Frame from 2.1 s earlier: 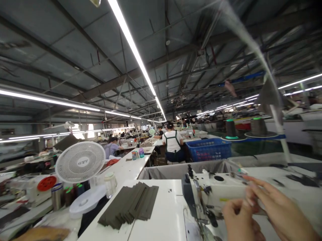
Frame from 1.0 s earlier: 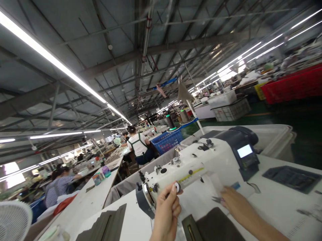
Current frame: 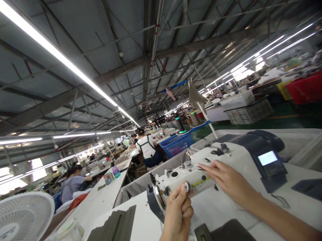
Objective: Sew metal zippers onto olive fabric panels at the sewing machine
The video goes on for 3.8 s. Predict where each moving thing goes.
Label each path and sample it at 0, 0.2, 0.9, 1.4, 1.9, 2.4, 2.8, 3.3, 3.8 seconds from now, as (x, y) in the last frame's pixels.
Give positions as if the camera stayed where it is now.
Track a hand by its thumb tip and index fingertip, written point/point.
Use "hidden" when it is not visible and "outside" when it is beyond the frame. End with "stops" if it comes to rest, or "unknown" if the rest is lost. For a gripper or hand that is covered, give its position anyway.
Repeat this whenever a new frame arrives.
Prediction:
pink thread snips: (202, 168) (195, 165) (197, 171) (217, 178) stops
small metal bobbin: (187, 187) (186, 187) (187, 197) outside outside outside outside outside outside
left hand: (186, 187)/(189, 187) (185, 187)/(187, 185) (184, 196)/(189, 194) outside outside outside outside outside outside
right hand: (210, 174)/(200, 166) (197, 163)/(191, 160) (199, 171)/(193, 168) outside outside outside outside outside outside

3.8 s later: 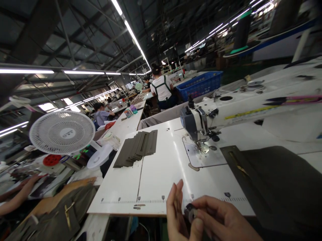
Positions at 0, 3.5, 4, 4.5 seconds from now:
olive fabric panel with metal zipper: (272, 187) hidden (255, 168) (234, 164)

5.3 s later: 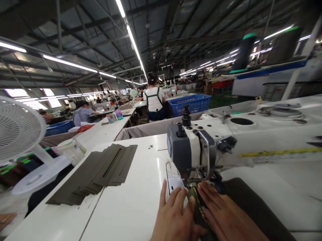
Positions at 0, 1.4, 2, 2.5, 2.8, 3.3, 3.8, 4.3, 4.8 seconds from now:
olive fabric panel with metal zipper: (229, 213) (234, 218) (235, 217) (236, 221) (239, 233) (243, 235) (235, 221) (237, 224) (248, 238)
left hand: (209, 229)/(195, 199) (210, 235)/(197, 199) (210, 236)/(197, 197) (211, 234)/(198, 198) (207, 227)/(199, 198) (212, 233)/(200, 198) (204, 230)/(198, 197) (204, 231)/(200, 201) (207, 236)/(206, 210)
right hand: (205, 212)/(194, 192) (205, 207)/(195, 188) (205, 207)/(195, 189) (205, 209)/(195, 189) (206, 207)/(196, 188) (207, 208)/(196, 188) (206, 208)/(196, 190) (206, 229)/(197, 200) (215, 237)/(198, 207)

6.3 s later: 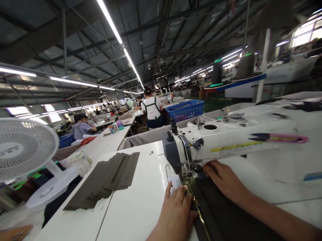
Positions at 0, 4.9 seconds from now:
olive fabric panel with metal zipper: (224, 209) (214, 190)
left hand: (199, 215)/(194, 195) (187, 197)/(190, 192)
right hand: (203, 164)/(203, 170) (197, 195)/(191, 192)

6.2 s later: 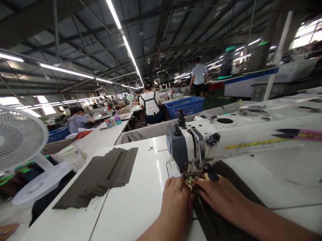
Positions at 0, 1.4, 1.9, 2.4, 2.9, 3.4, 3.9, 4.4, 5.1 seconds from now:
olive fabric panel with metal zipper: (224, 204) (220, 198) (223, 203) (226, 209) (223, 205) (237, 209) (236, 203) (234, 202) (234, 202)
left hand: (190, 196)/(192, 196) (192, 194)/(192, 194) (194, 192)/(197, 191) (195, 191)/(198, 195) (195, 191)/(198, 194) (191, 199)/(195, 195) (198, 203)/(202, 202) outside/(210, 221) (208, 231)/(210, 224)
right hand: (201, 187)/(194, 189) (199, 191)/(192, 197) (193, 178)/(198, 184) (197, 176)/(199, 181) (197, 171)/(198, 178) (213, 217)/(197, 202) (216, 225)/(200, 206) outside/(214, 232) (230, 238)/(207, 224)

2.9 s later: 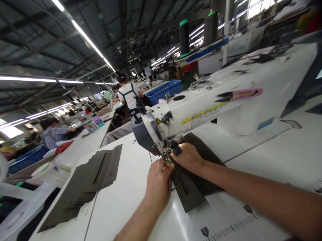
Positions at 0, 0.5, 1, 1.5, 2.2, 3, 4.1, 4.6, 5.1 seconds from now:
olive fabric panel with metal zipper: (195, 171) (202, 172) (200, 168) (198, 168) (198, 168) (194, 159) (188, 155) (185, 152) (185, 151)
left hand: (171, 168)/(175, 170) (170, 176)/(172, 172) (174, 178)/(177, 176) (184, 206)/(183, 189) (180, 197)/(184, 191) (173, 182)/(178, 182) (173, 177)/(173, 174) (170, 169)/(171, 169) (169, 166)/(171, 168)
right hand: (174, 151)/(176, 156) (184, 185)/(172, 177) (186, 190)/(174, 180) (197, 200)/(186, 196) (196, 196)/(180, 192) (185, 182)/(174, 181) (182, 171)/(172, 170) (176, 162)/(168, 165) (174, 161)/(169, 167)

